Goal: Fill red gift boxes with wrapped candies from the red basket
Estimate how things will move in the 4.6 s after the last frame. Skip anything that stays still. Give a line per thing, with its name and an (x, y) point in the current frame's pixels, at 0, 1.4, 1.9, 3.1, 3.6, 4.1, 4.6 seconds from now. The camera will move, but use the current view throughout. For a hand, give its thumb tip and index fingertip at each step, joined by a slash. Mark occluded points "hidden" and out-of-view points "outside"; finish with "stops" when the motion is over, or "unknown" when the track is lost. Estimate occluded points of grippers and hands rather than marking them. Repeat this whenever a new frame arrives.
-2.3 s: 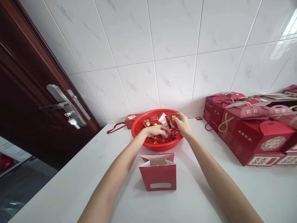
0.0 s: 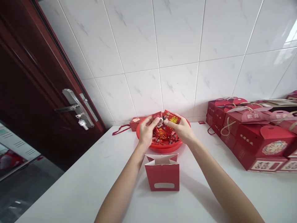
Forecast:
red paper gift bag with window: (163, 174) (166, 168) (165, 171) (163, 167) (164, 168) (164, 161) (165, 155)
red and gold candy packet: (171, 119) (168, 131) (164, 150) (162, 150) hidden hidden hidden
left hand: (160, 118)/(158, 117) (157, 159)/(163, 148) (155, 164)/(164, 155) (155, 153)/(165, 145) (157, 154)/(166, 146) (157, 150)/(167, 132) (155, 136)/(159, 128)
right hand: (165, 120)/(164, 116) (161, 139)/(167, 141) (165, 155)/(165, 152) (156, 152)/(157, 157) (153, 161)/(162, 167) (172, 140)/(170, 137) (173, 128)/(172, 134)

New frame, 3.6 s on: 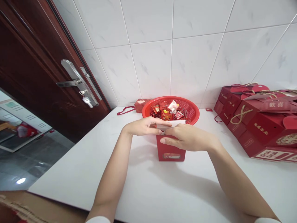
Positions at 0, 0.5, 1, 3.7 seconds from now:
red paper gift bag with window: (171, 147) (173, 141) (176, 135) outside
left hand: (165, 134)/(174, 127) (165, 130)/(176, 114) (164, 116)/(169, 109) (176, 124)/(176, 124)
right hand: (162, 140)/(170, 146) (184, 121)/(181, 118) (187, 108)/(183, 115) outside/(291, 152)

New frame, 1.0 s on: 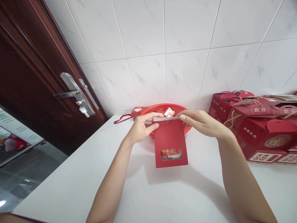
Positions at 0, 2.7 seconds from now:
red paper gift bag with window: (170, 142) outside
left hand: (159, 125)/(164, 117) (171, 131)/(172, 131)
right hand: (180, 117)/(177, 123) (280, 160)/(275, 154)

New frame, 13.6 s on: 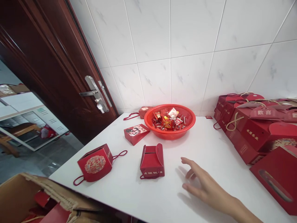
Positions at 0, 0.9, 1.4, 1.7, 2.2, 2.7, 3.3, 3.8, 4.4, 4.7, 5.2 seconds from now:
red gift box with white interior and cord handles: (152, 162) (153, 160) (165, 154) (165, 155) (171, 154) (168, 154) (169, 155) (167, 158) (170, 156) (172, 153) (171, 153)
right hand: (185, 184)/(181, 160) (158, 170)/(157, 141) (169, 163)/(169, 137) (169, 162)/(170, 137) (178, 144)/(175, 135) (178, 145)/(177, 142) (179, 144)/(176, 145) (173, 147)/(171, 150) (179, 155)/(177, 152) (184, 139)/(184, 139) (177, 112)/(178, 114)

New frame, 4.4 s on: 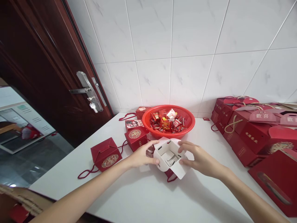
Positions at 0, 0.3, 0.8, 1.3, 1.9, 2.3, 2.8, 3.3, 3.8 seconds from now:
handful of red wrapped candies: hidden hidden hidden hidden (176, 123) (172, 115) (174, 115) (173, 112) (173, 115)
left hand: (161, 165)/(161, 142) (160, 146)/(159, 135) (174, 139)/(175, 131) (170, 140)/(172, 133) (172, 133)/(174, 133) (176, 117)/(178, 116) (175, 109)/(176, 110) (171, 113)/(171, 106) (178, 119)/(181, 109)
right hand: (181, 160)/(179, 157) (187, 143)/(187, 142) (178, 114)/(178, 116) (178, 117)/(177, 117) (177, 117)/(176, 117) (173, 118)/(173, 116) (175, 115)/(177, 115) (175, 113)/(180, 114) (172, 115)/(176, 118)

